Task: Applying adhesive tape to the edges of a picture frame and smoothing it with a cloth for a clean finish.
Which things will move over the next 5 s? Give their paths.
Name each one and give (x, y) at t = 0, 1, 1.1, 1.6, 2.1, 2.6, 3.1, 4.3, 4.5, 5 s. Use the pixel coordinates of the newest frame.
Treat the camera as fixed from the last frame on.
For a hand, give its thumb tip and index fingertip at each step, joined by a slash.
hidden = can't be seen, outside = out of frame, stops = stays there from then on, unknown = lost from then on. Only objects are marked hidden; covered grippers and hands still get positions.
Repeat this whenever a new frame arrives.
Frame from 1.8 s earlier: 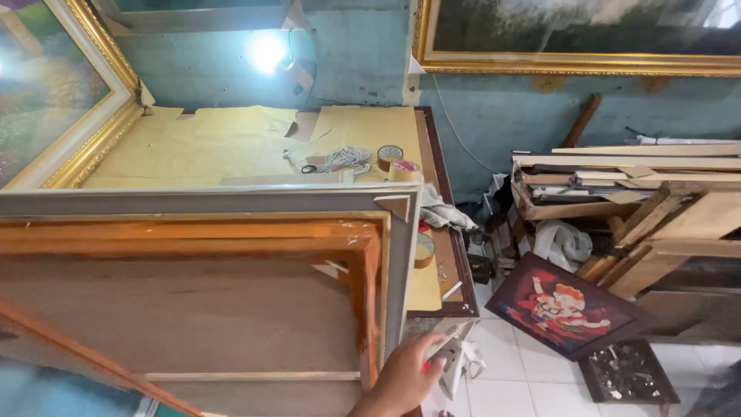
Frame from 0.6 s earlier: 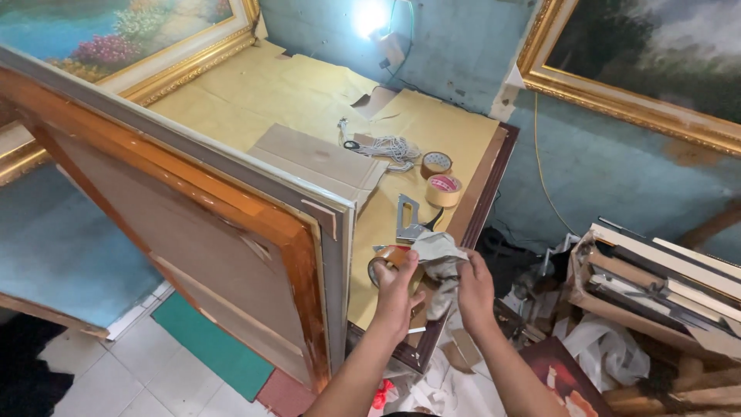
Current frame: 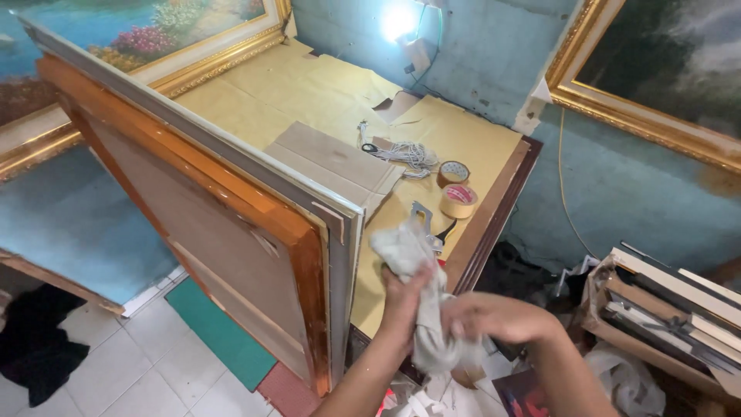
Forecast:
brown packing tape roll: hidden (202, 298) (167, 299) outside (29, 165) (18, 116) outside (18, 103) (59, 117) (105, 141)
light grey cloth: (426, 295) (318, 374) (297, 369) (140, 346) (134, 206) (147, 176) (153, 167) (161, 163) (172, 160) (209, 213)
red utility knife: hidden (428, 295) (378, 314) (12, 309) (119, 206) (89, 184) outside (72, 138) (100, 164) (238, 254)
left hand: (423, 275)/(401, 262) (236, 338)/(258, 317) (210, 339)/(229, 322) (18, 318)/(21, 312) (74, 212)/(80, 201) (62, 171)/(70, 159) (58, 171)/(48, 154) (66, 172)/(73, 162) (114, 187)/(117, 154) (134, 186)/(142, 150)
right hand: (465, 318)/(439, 320) (409, 294)/(417, 316) (368, 304)/(373, 331) (41, 312)/(93, 242) (134, 225)/(151, 186) (126, 197)/(138, 187) (80, 170)/(96, 137) (122, 165)/(135, 170) (165, 187)/(176, 201) (281, 253)/(289, 263)

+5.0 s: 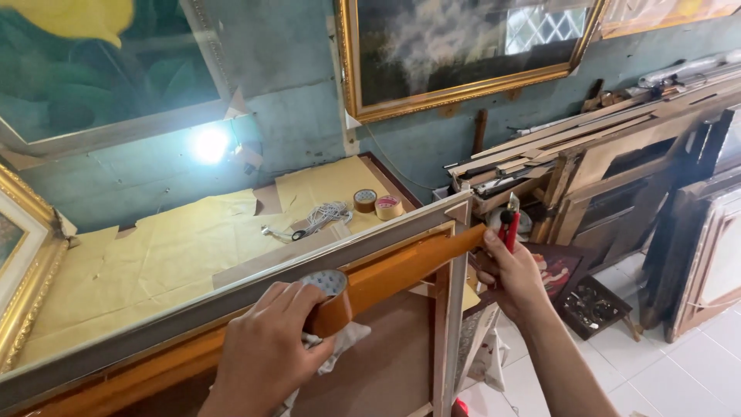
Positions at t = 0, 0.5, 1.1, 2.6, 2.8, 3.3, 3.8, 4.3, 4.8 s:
brown packing tape roll: (326, 301) (348, 285) (342, 286) (338, 285) (339, 284) (336, 287) (323, 296) outside outside
light grey cloth: (338, 344) (373, 320) (371, 316) (367, 318) (369, 317) (367, 321) (348, 332) outside outside
red utility knife: (511, 226) (505, 214) (500, 217) (500, 215) (501, 214) (496, 205) (498, 209) (501, 211) (434, 279)
left hand: (338, 341)/(320, 302) (363, 310)/(352, 284) (361, 305)/(352, 281) (360, 309)/(345, 283) (360, 306)/(345, 281) (355, 307)/(342, 277) (339, 338)/(325, 285) outside outside
right hand: (486, 234)/(486, 242) (480, 213)/(477, 220) (475, 214)/(470, 217) (474, 210)/(470, 213) (473, 208)/(475, 210) (474, 203)/(477, 219) stops

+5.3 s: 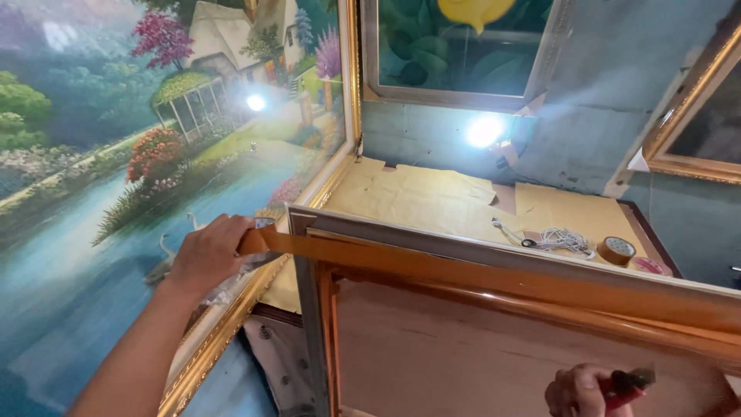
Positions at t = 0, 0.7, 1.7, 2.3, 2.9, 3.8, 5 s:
brown packing tape roll: (255, 236) (240, 221) (244, 213) (252, 210) (246, 211) (248, 209) (241, 210)
light grey cloth: (237, 278) (219, 272) (226, 258) (232, 255) (233, 250) (233, 251) (217, 260)
red utility knife: (623, 389) (374, 339) (316, 212) (306, 199) (283, 202) (278, 202) (264, 228)
left hand: (251, 251)/(250, 228) (249, 234)/(248, 215) (251, 220)/(252, 219) (258, 213)/(259, 214) (252, 215)/(254, 215) (255, 214)/(255, 214) (245, 213)/(249, 214)
right hand: (604, 372)/(589, 414) (350, 338)/(350, 345) (304, 223)/(315, 212) (298, 217)/(305, 191) (282, 219)/(292, 199) (274, 226)/(300, 209) (252, 232)/(252, 253)

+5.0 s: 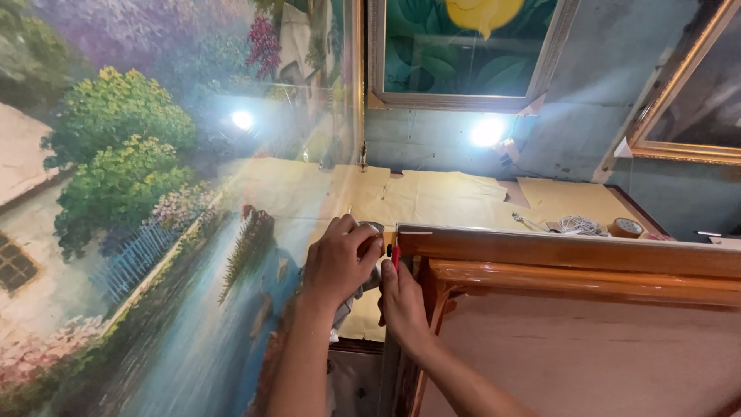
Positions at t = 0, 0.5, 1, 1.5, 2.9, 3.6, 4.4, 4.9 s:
brown packing tape roll: (368, 239) (368, 235) (363, 236) hidden hidden (350, 285) (370, 251) (373, 253)
light grey cloth: (351, 299) (351, 299) (347, 303) (373, 379) (481, 261) (535, 264) (640, 258) (719, 274)
red utility knife: (394, 255) (396, 258) (393, 283) (367, 266) (360, 295) (349, 300) (375, 261) (379, 263)
left hand: (376, 241)/(375, 242) (379, 244)/(374, 244) (373, 247)/(367, 246) (368, 278)/(379, 286) (361, 274)/(373, 270) (351, 281)/(362, 279) (390, 253)/(384, 250) (394, 252)/(385, 251)
right hand: (387, 262)/(380, 284) (389, 264)/(384, 288) (390, 288)/(383, 315) (388, 284)/(380, 267) (409, 273)/(393, 251) (465, 262)/(449, 243) (577, 265)/(553, 230) (685, 275)/(660, 229)

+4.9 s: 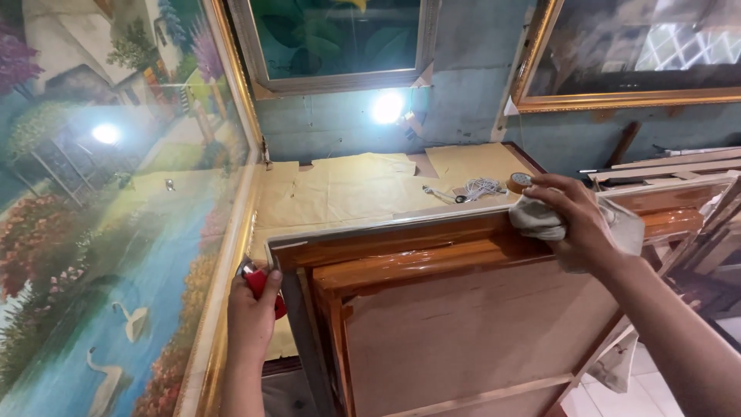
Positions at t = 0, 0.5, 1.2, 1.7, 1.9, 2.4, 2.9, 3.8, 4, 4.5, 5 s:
brown packing tape roll: (251, 276) (231, 294) (240, 287) stops
light grey cloth: (573, 227) (583, 226) (550, 215) (540, 222) (540, 220) (543, 226) (557, 221) (543, 222) (550, 221) (543, 223) (539, 229)
red utility knife: (261, 285) (238, 302) (248, 292) (251, 285) stops
left hand: (274, 270)/(269, 269) (254, 287)/(260, 275) (260, 278)/(261, 275) (267, 274)/(265, 271) stops
right hand: (550, 232)/(523, 194) (507, 240)/(470, 234) (457, 237)/(449, 239) (447, 240)/(448, 238) (456, 243)/(459, 242) (463, 237)/(460, 231) (455, 235)/(463, 237) (457, 239)/(453, 232) (454, 241)/(450, 235) (451, 243)/(453, 240) (456, 246)/(462, 241)

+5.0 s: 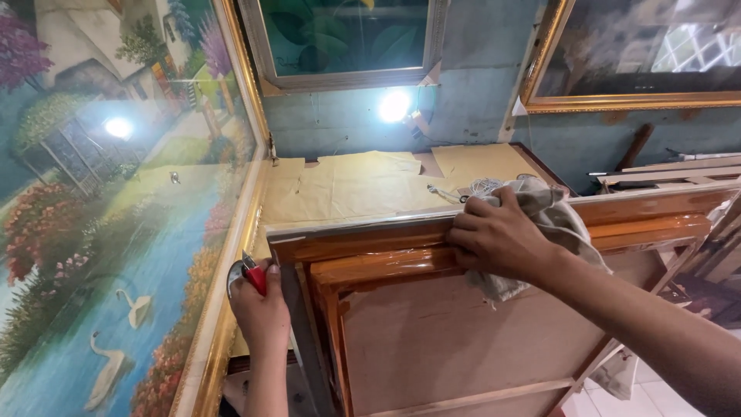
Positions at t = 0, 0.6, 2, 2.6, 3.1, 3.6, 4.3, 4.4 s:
light grey cloth: (540, 229) (549, 244) (547, 239) stops
right hand: (456, 245)/(462, 240) (450, 238)/(462, 235) (460, 224)/(466, 226) (444, 232)/(453, 229) stops

